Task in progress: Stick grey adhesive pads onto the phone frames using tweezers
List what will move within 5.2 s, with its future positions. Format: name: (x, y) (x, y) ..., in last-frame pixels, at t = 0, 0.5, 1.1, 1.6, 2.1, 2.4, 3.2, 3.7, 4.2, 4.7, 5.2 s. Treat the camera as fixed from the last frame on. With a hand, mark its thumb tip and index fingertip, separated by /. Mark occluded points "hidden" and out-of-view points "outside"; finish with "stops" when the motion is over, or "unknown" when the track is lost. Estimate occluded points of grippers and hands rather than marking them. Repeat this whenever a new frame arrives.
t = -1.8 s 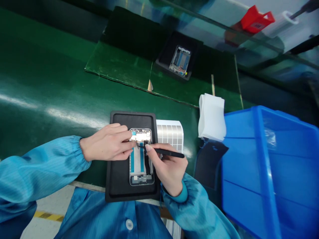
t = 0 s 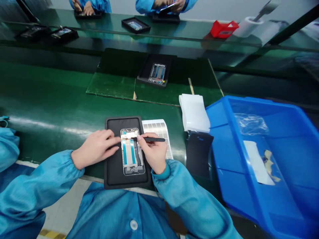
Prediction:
black tweezers: (151, 139) (153, 138) (150, 138) (154, 136) (156, 135) (181, 138) (197, 127) (181, 125) stops
black tray with phone frame: (127, 152) (108, 146) (65, 123) (52, 118) (52, 118) (52, 118) (52, 118) (52, 118) (52, 118) (52, 118) hidden
black tray with phone frame: (156, 70) (156, 70) (156, 70) (157, 69) (135, 81) (121, 120) (121, 149) stops
left hand: (115, 145)/(116, 140) (94, 131)/(88, 137) (78, 93)/(72, 94) (144, 75)/(137, 75) (113, 75)/(111, 77) (104, 94)/(102, 95) (158, 128)/(159, 115) (153, 129)/(160, 124) stops
right hand: (139, 136)/(140, 137) (143, 135)/(143, 133) (142, 134)/(141, 133) (146, 132)/(144, 131) (145, 133)/(145, 132) (166, 133)/(165, 132) (182, 120)/(179, 119) (170, 124)/(169, 123) stops

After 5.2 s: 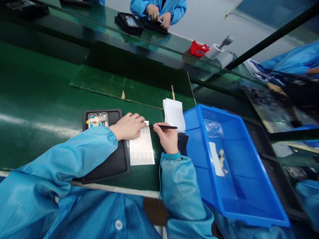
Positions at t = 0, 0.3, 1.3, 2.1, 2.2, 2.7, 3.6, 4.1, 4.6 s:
black tweezers: (164, 127) (164, 127) (167, 128) (163, 130) (163, 130) (166, 130) (169, 127) (132, 126) (130, 127)
black tray with phone frame: (106, 147) (106, 147) (106, 147) (106, 147) (106, 147) (106, 147) (113, 147) (119, 152) (121, 153)
grey adhesive pad: hidden hidden (147, 128) (145, 128) (145, 128) (146, 128) (147, 127) (114, 130) (110, 131)
left hand: (139, 130)/(145, 126) (139, 130)/(145, 125) (145, 131)/(145, 124) (144, 126)/(143, 127) (144, 126)/(143, 127) (142, 125)/(144, 124) (103, 114)/(100, 115) (105, 125)/(106, 123) (105, 131)/(106, 130)
right hand: (154, 125)/(155, 125) (154, 124)/(155, 124) (159, 126)/(160, 125) (154, 128)/(155, 126) (153, 128)/(154, 126) (156, 126)/(157, 127) (158, 124)/(159, 126) (120, 125)/(123, 127) (118, 127)/(121, 129)

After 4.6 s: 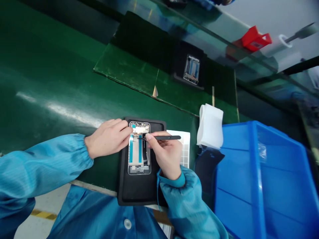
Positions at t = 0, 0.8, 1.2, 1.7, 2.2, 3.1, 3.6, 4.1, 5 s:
black tweezers: (163, 137) (163, 137) (162, 137) (162, 137) (166, 137) (166, 134) (194, 145) (182, 150) (228, 150)
black tray with phone frame: (143, 161) (142, 161) (143, 162) (142, 161) (142, 161) (150, 170) (60, 132) (73, 151) hidden
black tray with phone frame: (190, 65) (190, 65) (190, 65) (190, 65) (190, 65) (190, 65) (190, 65) (197, 60) hidden
left hand: (129, 135)/(129, 132) (130, 135)/(129, 132) (130, 135)/(129, 133) (132, 141)/(133, 137) (130, 142)/(136, 136) (125, 125)/(123, 113) (53, 66)/(53, 58) (179, 81)/(178, 71) unknown
right hand: (147, 134)/(149, 136) (146, 134)/(148, 135) (146, 134)/(147, 135) (146, 134)/(148, 135) (151, 133)/(152, 135) (155, 132)/(153, 132) (187, 141)/(183, 141) (181, 145)/(176, 147) (222, 140)/(214, 137)

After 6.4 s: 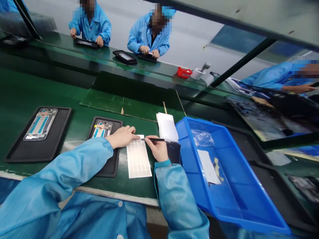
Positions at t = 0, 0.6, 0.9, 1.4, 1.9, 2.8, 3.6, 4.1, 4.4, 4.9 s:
black tweezers: (154, 139) (154, 140) (154, 139) (157, 140) (155, 141) (155, 141) (157, 136) (144, 136) (134, 138) (141, 140)
black tray with phone frame: (104, 146) (104, 146) (104, 146) (104, 146) (104, 146) (104, 146) (104, 146) (108, 151) (115, 154) (118, 158)
grey adhesive pad: hidden hidden hidden (140, 140) (138, 142) (138, 140) (144, 137) (133, 135) (122, 137) (123, 140)
right hand: (146, 138)/(146, 138) (146, 139)/(146, 138) (146, 139)/(146, 138) (148, 139)/(149, 139) (147, 139)/(147, 139) (147, 139)/(147, 140) (150, 134)/(148, 135) (139, 131)/(136, 134) (127, 134)/(125, 136) (132, 136)/(132, 138)

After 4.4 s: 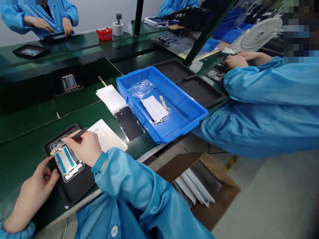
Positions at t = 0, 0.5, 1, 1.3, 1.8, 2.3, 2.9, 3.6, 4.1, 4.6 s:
black tweezers: (76, 136) (85, 132) (76, 139) (76, 140) (76, 141) (76, 141) (76, 141) (77, 139) stops
black tray with phone frame: (71, 164) (79, 163) (73, 165) (70, 165) (68, 165) (67, 165) (66, 165) (70, 164) (69, 164) (77, 165)
grey adhesive pad: (59, 146) (69, 146) (63, 154) (65, 154) (65, 154) (66, 154) (64, 154) (66, 154) hidden hidden
left hand: (56, 168)/(54, 160) (62, 167)/(61, 156) (63, 164)/(64, 158) (62, 164)/(64, 157) (62, 164)/(64, 157) (61, 164)/(64, 156) (62, 164)/(65, 155) (66, 165)/(70, 154) (64, 166)/(67, 158) (60, 162)/(55, 172)
right hand: (62, 139)/(64, 142) (73, 136)/(79, 137) (66, 145)/(73, 146) (68, 146)/(73, 147) (68, 146)/(73, 147) (68, 147)/(73, 147) (68, 147)/(73, 147) (69, 144)/(72, 144) (69, 143)/(72, 143) (65, 142)/(70, 143)

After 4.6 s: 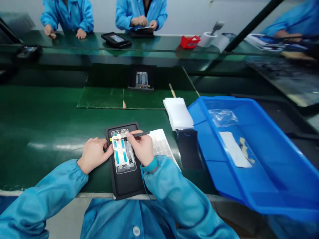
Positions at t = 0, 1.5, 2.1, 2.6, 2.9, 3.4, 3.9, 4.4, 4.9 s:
black tweezers: (138, 135) (135, 122) (138, 125) (140, 128) (142, 129) (146, 129) (147, 128) (168, 124) (192, 139)
black tray with phone frame: (126, 159) (66, 139) (66, 139) (66, 139) (66, 139) hidden hidden hidden hidden
black tray with phone frame: (142, 78) (142, 78) (142, 78) (142, 78) (142, 78) (142, 77) (129, 88) (118, 100) (130, 145)
left hand: (110, 145)/(103, 150) (131, 124)/(128, 123) (133, 125)/(130, 126) (133, 125)/(135, 122) (134, 126)/(137, 123) (134, 91)/(132, 86) (121, 94)/(117, 94) (97, 101)/(89, 94) (111, 118)/(115, 108)
right hand: (127, 134)/(128, 135) (134, 121)/(133, 120) (137, 123)/(134, 119) (138, 125)/(135, 122) (139, 126)/(137, 122) (145, 124)/(142, 120) (145, 122)/(143, 119) (164, 118)/(163, 113) (181, 135)/(181, 129)

